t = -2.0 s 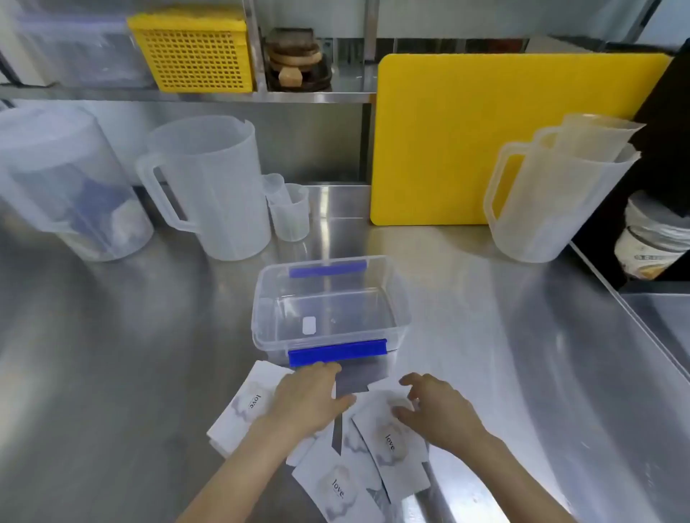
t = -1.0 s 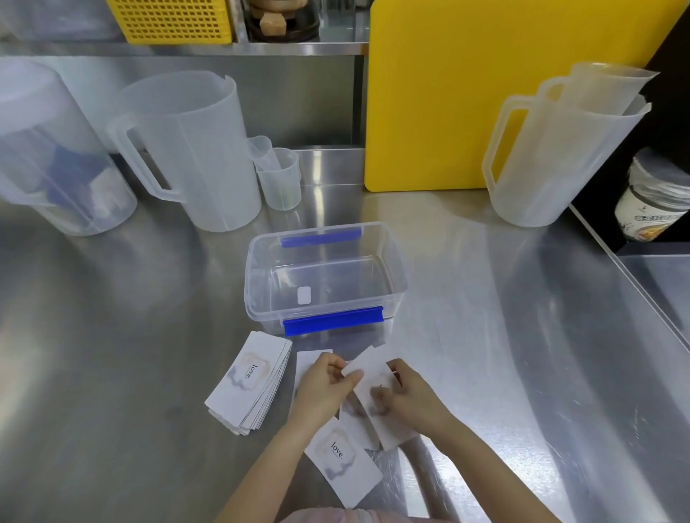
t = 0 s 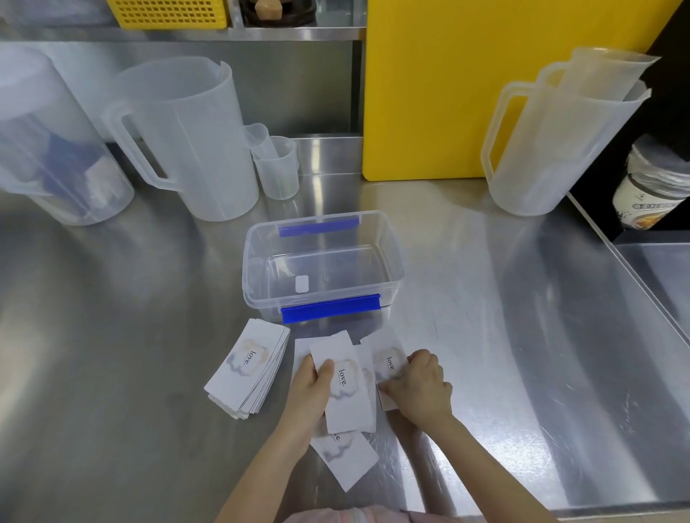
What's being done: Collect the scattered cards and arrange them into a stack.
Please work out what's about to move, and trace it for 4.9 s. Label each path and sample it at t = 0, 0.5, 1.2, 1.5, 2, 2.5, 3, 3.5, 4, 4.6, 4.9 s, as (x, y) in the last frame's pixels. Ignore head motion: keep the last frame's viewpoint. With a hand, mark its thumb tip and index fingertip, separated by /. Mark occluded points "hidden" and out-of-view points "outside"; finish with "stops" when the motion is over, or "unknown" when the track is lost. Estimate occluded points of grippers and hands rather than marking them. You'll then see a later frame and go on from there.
small bunch of white love cards: (344, 383) (337, 401) (313, 422) (291, 440) (287, 455) (299, 450) (297, 451) (294, 453) (296, 442) (273, 450) (274, 448)
white love card: (387, 364) (372, 365) hidden hidden hidden hidden hidden hidden hidden hidden hidden
white love card: (344, 453) (344, 453) (344, 453) (338, 439) (339, 417) (311, 437) hidden hidden hidden hidden hidden
white love card: hidden hidden (350, 388) (350, 388) (350, 388) (350, 388) (352, 389) (358, 382) (304, 438) hidden hidden
white love card: (304, 352) (304, 352) (304, 352) (304, 352) (304, 352) (304, 352) (304, 352) (304, 352) (304, 352) (307, 369) (312, 369)
left hand: (330, 360)/(340, 355) (321, 377)/(333, 365) (303, 396)/(309, 379) (276, 419)/(283, 400) (271, 433)/(281, 415) (295, 424)/(295, 402) (289, 432)/(288, 410) (282, 431)/(286, 410) (291, 421)/(291, 399) (261, 430)/(266, 413) (263, 428)/(267, 411)
right hand: (381, 376)/(408, 364) (374, 380)/(376, 364) (337, 405)/(336, 414) (330, 438)/(357, 410) (342, 418)/(349, 415) (309, 436)/(323, 450) (339, 391)/(380, 370) (354, 386)/(360, 379) (308, 432)/(316, 414) (293, 389)/(329, 360) (304, 385)/(332, 367)

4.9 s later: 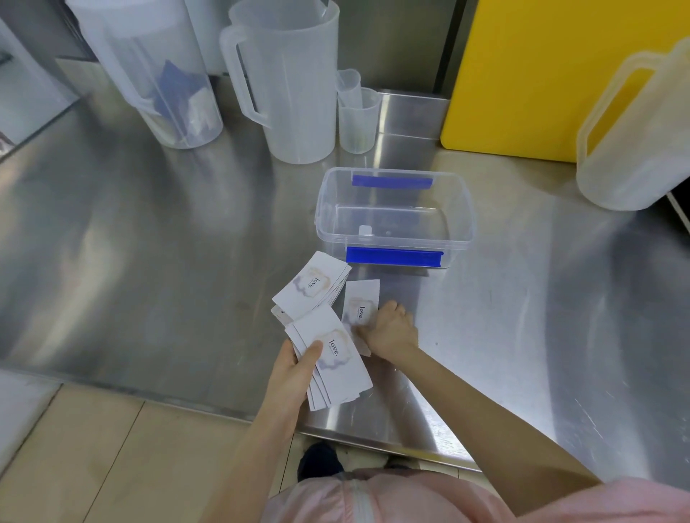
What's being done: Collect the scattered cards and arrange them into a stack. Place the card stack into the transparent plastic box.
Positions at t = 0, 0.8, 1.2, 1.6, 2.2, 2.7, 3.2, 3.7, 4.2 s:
small bunch of white love cards: (329, 357) (359, 341) (385, 334) (401, 337) (406, 341) (401, 341) (405, 329) (377, 314) (318, 281)
white love card: (361, 312) (375, 333) hidden hidden hidden hidden hidden hidden hidden
left hand: (320, 341)/(323, 330) (359, 326)/(355, 305) (375, 323)/(375, 308) (393, 343)/(383, 322) (384, 346)/(374, 321) (379, 345)/(372, 324) (390, 329)/(384, 316) (371, 296)/(367, 280) (325, 252)/(323, 237)
right hand: (355, 320)/(382, 312) (369, 345)/(371, 325) (404, 354)/(402, 335) (431, 343)/(420, 315) (430, 350)/(437, 303) (434, 356)/(429, 320) (429, 351)/(426, 321) (387, 308)/(379, 293) (330, 277)/(335, 279)

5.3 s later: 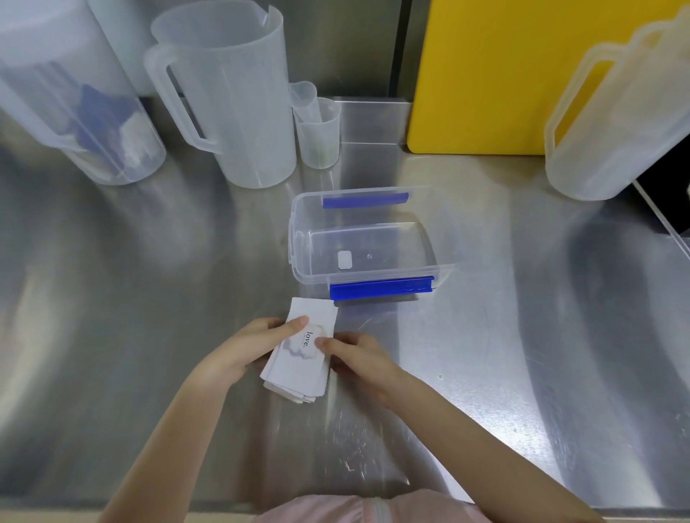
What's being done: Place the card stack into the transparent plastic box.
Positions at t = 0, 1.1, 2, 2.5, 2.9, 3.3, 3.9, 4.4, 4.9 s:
stack of white love cards: (300, 350) (404, 351) (422, 361) (415, 358) (426, 365) (427, 366) (424, 355) (429, 351) (434, 331)
left hand: (309, 319)/(310, 337) (375, 331)/(372, 318) (406, 387)/(368, 317) (410, 396)/(373, 326) (405, 392)/(375, 321) (406, 394)/(373, 327) (410, 385)/(365, 308) (413, 383)/(381, 323) (405, 359)/(378, 293)
right hand: (315, 342)/(316, 341) (402, 364)/(396, 336) (411, 394)/(410, 318) (404, 349)/(396, 325) (443, 330)/(426, 318) (420, 401)/(443, 330) (411, 381)/(424, 320) (414, 376)/(428, 320) (417, 362)/(411, 265)

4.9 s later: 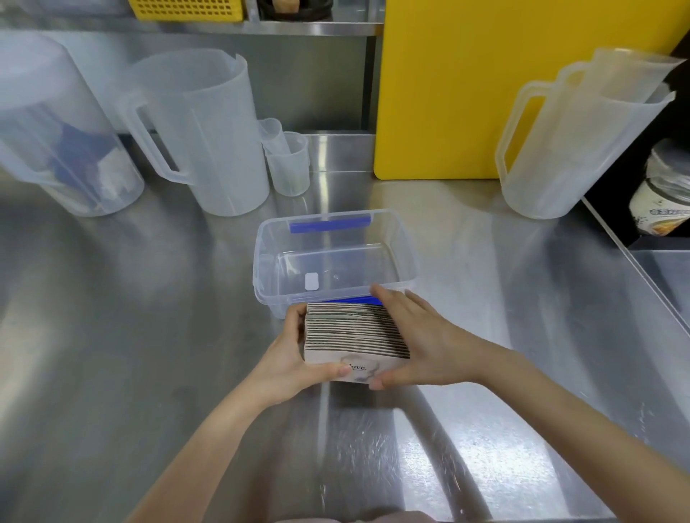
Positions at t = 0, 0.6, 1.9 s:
stack of white love cards: (355, 341) (323, 288) (286, 268)
left hand: (352, 373)/(328, 311) (320, 268)/(312, 242) (257, 243)/(256, 236)
right hand: (365, 376)/(360, 283) (313, 297)/(324, 254) (265, 259)/(277, 275)

